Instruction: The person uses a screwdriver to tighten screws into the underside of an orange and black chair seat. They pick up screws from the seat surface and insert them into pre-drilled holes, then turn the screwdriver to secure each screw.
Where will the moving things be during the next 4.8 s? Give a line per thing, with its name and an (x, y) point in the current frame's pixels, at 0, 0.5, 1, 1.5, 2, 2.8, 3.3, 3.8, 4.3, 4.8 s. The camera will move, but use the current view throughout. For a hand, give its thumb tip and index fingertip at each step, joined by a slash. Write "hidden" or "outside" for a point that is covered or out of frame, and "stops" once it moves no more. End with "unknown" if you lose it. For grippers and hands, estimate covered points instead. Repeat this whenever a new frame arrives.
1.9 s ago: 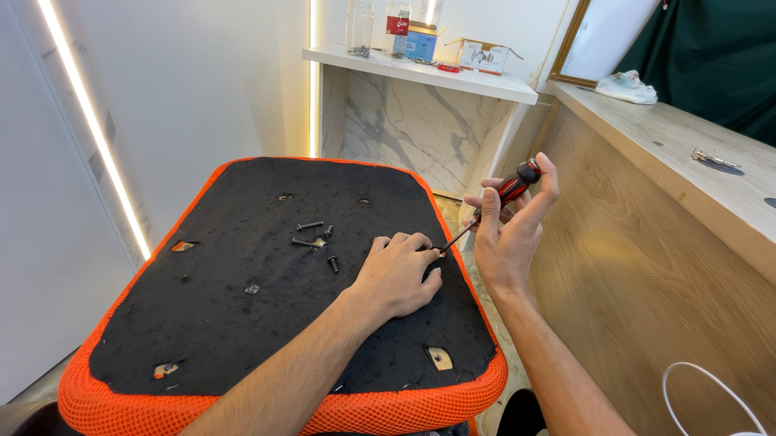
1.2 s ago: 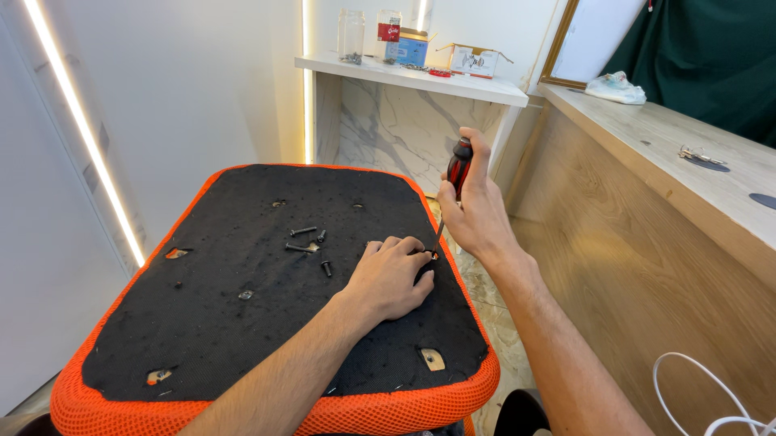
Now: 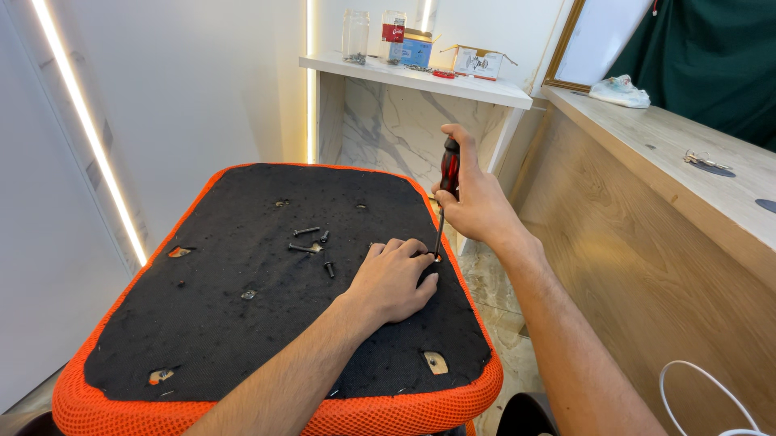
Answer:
red and black screwdriver: (446, 185) (453, 189) (440, 188) (449, 185) (456, 188) (461, 191) (448, 187) (437, 187) (440, 186) (450, 187)
right hand: (437, 191)/(450, 126) (440, 195)/(459, 137) (426, 191)/(438, 134) (437, 190)/(451, 125) (441, 195)/(467, 133) (446, 193)/(474, 135) (439, 192)/(448, 124) (432, 197)/(437, 131) (422, 181)/(438, 130) (464, 172)/(433, 168)

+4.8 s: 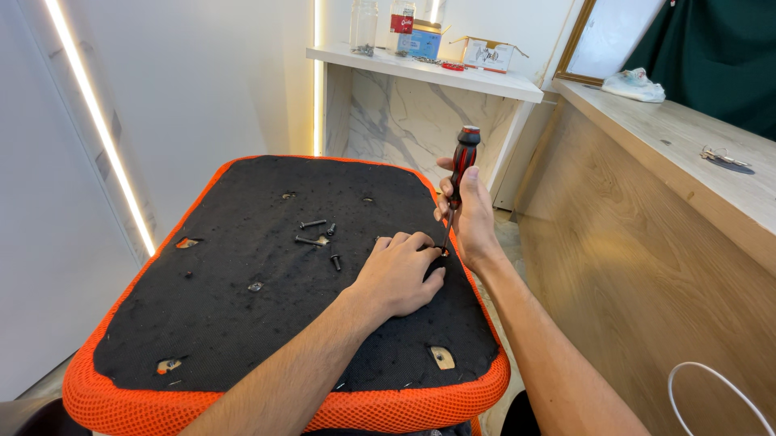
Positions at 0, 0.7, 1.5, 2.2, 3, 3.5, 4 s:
red and black screwdriver: (458, 182) (467, 182) (461, 181) (447, 181) (443, 185) (454, 185) (453, 186)
left hand: (441, 274)/(435, 255) (441, 274)/(435, 255) (443, 274)/(437, 251) (444, 276)/(434, 251) (443, 279)/(432, 257) (436, 273)/(428, 251) (426, 266)/(407, 239)
right hand: (473, 167)/(441, 163) (489, 170)/(452, 172) (479, 171)/(452, 173) (458, 173)/(434, 172) (445, 177)/(435, 179) (464, 173)/(442, 175) (471, 173)/(440, 171)

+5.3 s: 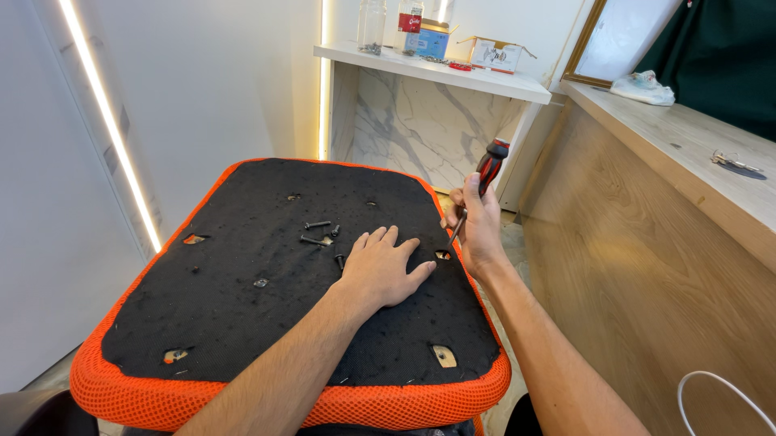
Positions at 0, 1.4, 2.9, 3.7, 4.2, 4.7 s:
red and black screwdriver: (479, 189) (452, 186) (465, 185) stops
right hand: (482, 173)/(460, 182) (462, 179)/(440, 182) (469, 175)/(453, 181) (462, 178)/(448, 180) (475, 176)/(452, 176) (477, 176)/(449, 175)

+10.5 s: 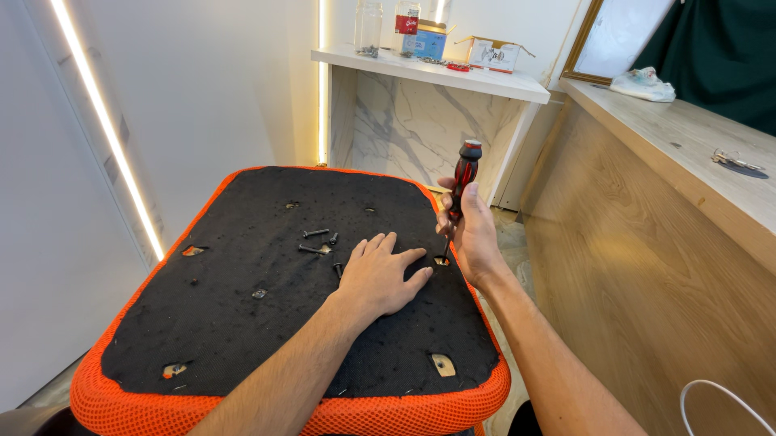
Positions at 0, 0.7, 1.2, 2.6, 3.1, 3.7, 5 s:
left hand: (427, 273)/(419, 251) (436, 282)/(435, 264) (445, 289)/(442, 264) (433, 279)/(423, 254) (434, 278)/(424, 256) (434, 279)/(424, 256) (433, 278)/(416, 250)

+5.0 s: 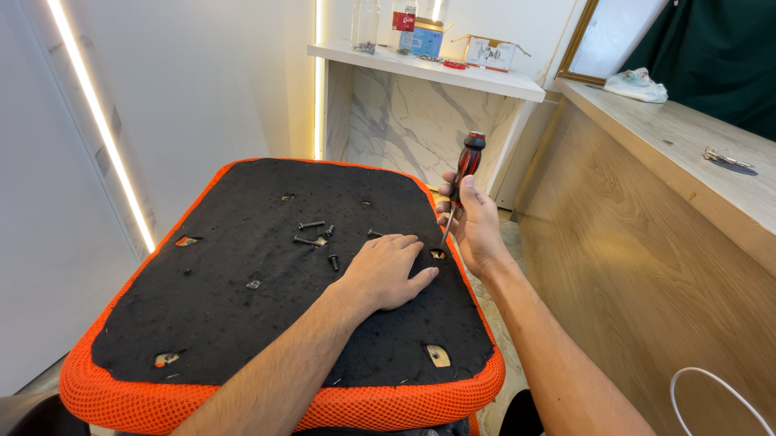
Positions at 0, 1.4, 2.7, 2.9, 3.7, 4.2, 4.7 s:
left hand: (432, 273)/(415, 245) (431, 273)/(416, 246) (441, 280)/(436, 258) stops

